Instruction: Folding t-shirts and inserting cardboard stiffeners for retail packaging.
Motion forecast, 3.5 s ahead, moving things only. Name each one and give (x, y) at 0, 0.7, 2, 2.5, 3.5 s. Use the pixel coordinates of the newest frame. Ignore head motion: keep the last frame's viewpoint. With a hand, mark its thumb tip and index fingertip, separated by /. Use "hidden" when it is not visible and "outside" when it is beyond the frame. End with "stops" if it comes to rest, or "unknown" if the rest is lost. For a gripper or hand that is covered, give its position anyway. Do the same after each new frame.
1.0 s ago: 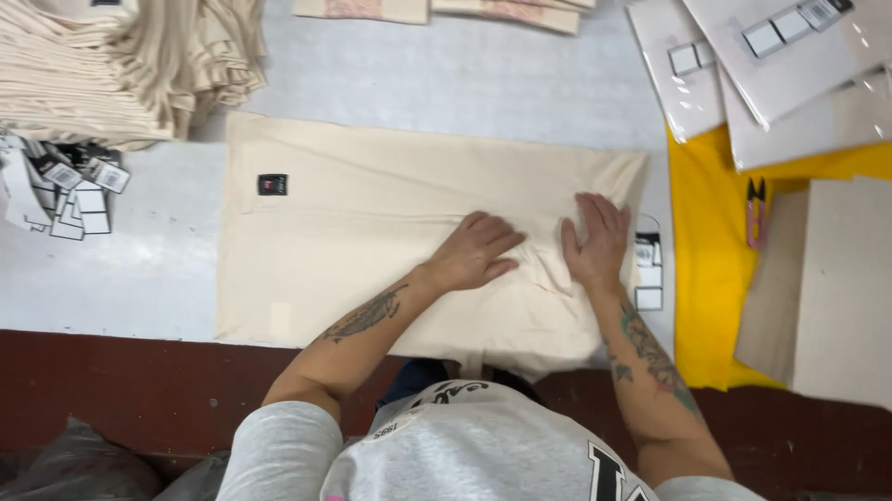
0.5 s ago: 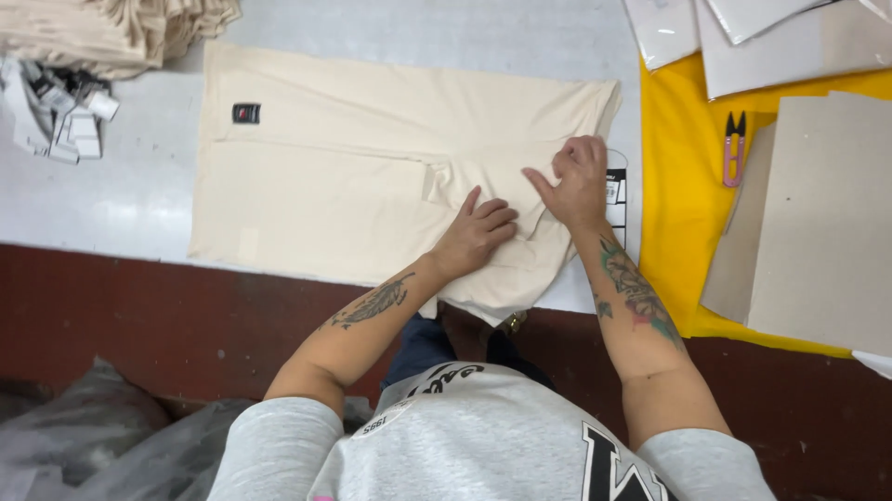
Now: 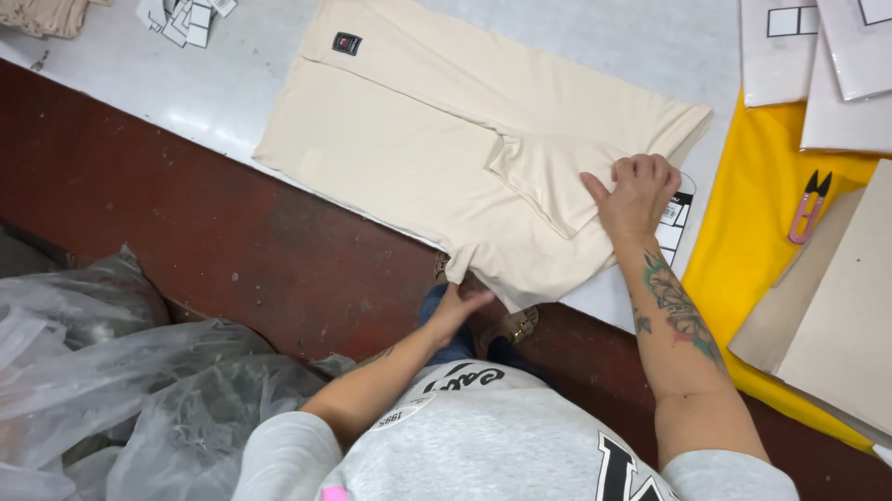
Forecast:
cream t-shirt with black label: (474, 153) (480, 151) (483, 155) (476, 155) (476, 98)
left hand: (499, 299)/(479, 282) (501, 320)/(492, 319) (560, 280)/(567, 256) (522, 289)/(506, 277) (594, 146)/(609, 140)
right hand: (581, 176)/(617, 181) (616, 161)/(621, 157) (611, 234)/(617, 183) (614, 177)/(620, 163) (608, 164)/(605, 137)

